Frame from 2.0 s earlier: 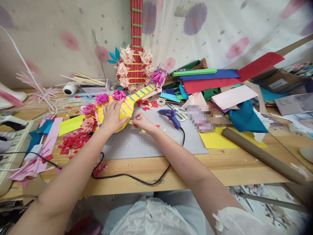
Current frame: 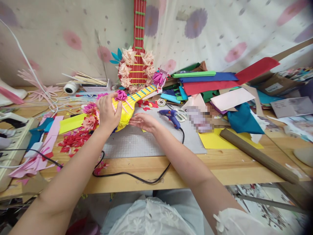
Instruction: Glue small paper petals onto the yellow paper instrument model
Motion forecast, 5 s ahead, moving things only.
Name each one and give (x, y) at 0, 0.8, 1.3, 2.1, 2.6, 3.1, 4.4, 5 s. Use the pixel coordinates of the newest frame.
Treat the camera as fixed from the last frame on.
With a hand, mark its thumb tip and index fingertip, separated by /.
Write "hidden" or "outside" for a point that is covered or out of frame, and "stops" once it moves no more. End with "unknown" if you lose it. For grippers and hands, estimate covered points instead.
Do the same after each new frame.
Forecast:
blue hot glue gun: (170, 115) (170, 115) (170, 115) (170, 115) (170, 115) (170, 115) (165, 123) (166, 121)
left hand: (121, 103)/(118, 94) (146, 132)/(151, 123) (142, 131)/(144, 121) (145, 129)/(147, 119) (147, 126)/(146, 121) (146, 125)/(142, 122) stops
right hand: (134, 117)/(135, 115) (149, 125)/(149, 122) (152, 126)/(150, 122) (153, 126)/(152, 122) (155, 125)/(156, 123) (166, 119)/(171, 119) (162, 128)/(162, 125) (162, 127)/(163, 125)

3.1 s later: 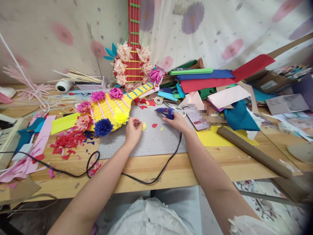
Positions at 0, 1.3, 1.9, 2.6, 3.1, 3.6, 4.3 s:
blue hot glue gun: (167, 113) (162, 121) (163, 120) (164, 113) (164, 116) stops
small yellow paper petal: (144, 125) (144, 127) (144, 126) (146, 124) hidden hidden (141, 119)
left hand: (142, 124)/(138, 121) (142, 123)/(140, 122) (143, 124)/(140, 122) (144, 126)/(144, 117) (139, 125)/(151, 106) (140, 126)/(152, 107) (131, 122)/(133, 100)
right hand: (163, 118)/(168, 117) (159, 127)/(159, 124) (159, 125)/(160, 123) (159, 116)/(164, 115) (153, 128)/(156, 122) (142, 127)/(142, 126) (142, 119)/(148, 116)

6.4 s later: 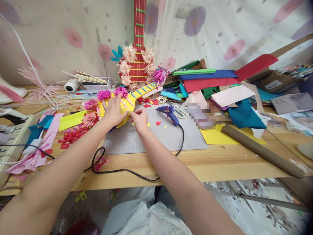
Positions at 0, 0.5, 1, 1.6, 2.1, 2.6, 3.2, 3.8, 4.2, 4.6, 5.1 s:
small yellow paper petal: hidden hidden hidden hidden (137, 128) (140, 126) (145, 124) (145, 124) stops
left hand: (128, 111)/(122, 94) (128, 111)/(123, 94) (130, 108)/(128, 94) (137, 130)/(143, 121) (134, 128)/(138, 117) (137, 127)/(139, 120) (143, 126)/(141, 116) stops
right hand: (130, 113)/(136, 112) (132, 111)/(138, 109) (143, 115)/(145, 113) (152, 123)/(152, 122) (154, 124)/(154, 123) (153, 123)/(153, 122) (147, 124)/(147, 121) (149, 123)/(150, 121) (150, 122)/(152, 119) (149, 123)/(151, 121) (151, 121)/(152, 118)

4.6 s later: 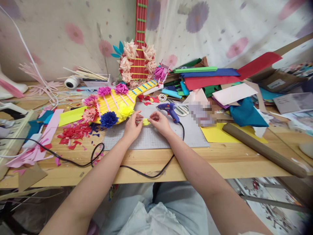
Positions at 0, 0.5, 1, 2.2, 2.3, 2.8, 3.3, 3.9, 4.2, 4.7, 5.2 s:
blue hot glue gun: (169, 108) (169, 108) (169, 108) (169, 108) (169, 108) (175, 107) (167, 118) stops
left hand: (142, 122)/(142, 112) (143, 122)/(143, 113) (146, 123)/(143, 113) (146, 122)/(142, 119) stops
right hand: (149, 119)/(151, 117) (151, 118)/(152, 115) (148, 119)/(149, 116) (170, 116)/(176, 116) (169, 115)/(176, 112) (169, 113)/(170, 115) (165, 123)/(168, 126) (164, 124)/(167, 125) (164, 123)/(166, 124) (164, 123)/(166, 123) (166, 123)/(168, 125)

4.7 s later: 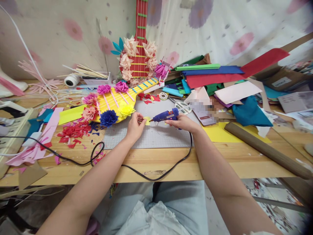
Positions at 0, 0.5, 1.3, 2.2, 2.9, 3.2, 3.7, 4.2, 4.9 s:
blue hot glue gun: (168, 116) (169, 116) (168, 116) (169, 114) (169, 116) (169, 116) (174, 109) stops
small yellow paper petal: (148, 119) (148, 119) (147, 120) (147, 120) (147, 120) (147, 120) (148, 120) (125, 102) (104, 96)
left hand: (146, 120)/(142, 118) (146, 120)/(142, 118) (147, 121)/(142, 118) (147, 121)/(143, 119) (147, 122)/(142, 119) (147, 121)/(143, 119) (147, 122)/(143, 119) (127, 102)/(119, 102) (106, 97)/(100, 93)
right hand: (164, 122)/(166, 122) (166, 122)/(169, 124) (165, 121)/(167, 122) (166, 120)/(169, 121) (166, 121)/(168, 122) (166, 122)/(169, 123) (169, 112)/(171, 112) (172, 117)/(181, 115) (130, 108)/(117, 106)

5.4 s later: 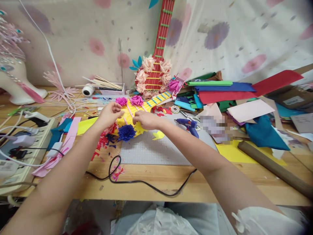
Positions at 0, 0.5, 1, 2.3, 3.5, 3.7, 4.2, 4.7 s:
small yellow paper petal: (123, 111) (135, 114) (139, 119) hidden hidden hidden hidden hidden
left hand: (125, 113)/(121, 108) (134, 117)/(134, 113) (138, 121)/(139, 118) (141, 108)/(140, 116) (145, 116)/(145, 112) (140, 123)/(146, 117) (137, 119)/(147, 110) (159, 138)/(166, 128)
right hand: (142, 123)/(134, 125) (150, 126)/(139, 126) (151, 125)/(140, 126) (166, 127)/(155, 127) (174, 135)/(165, 132) (174, 135)/(165, 132) (174, 135)/(166, 132) (169, 133)/(166, 130)

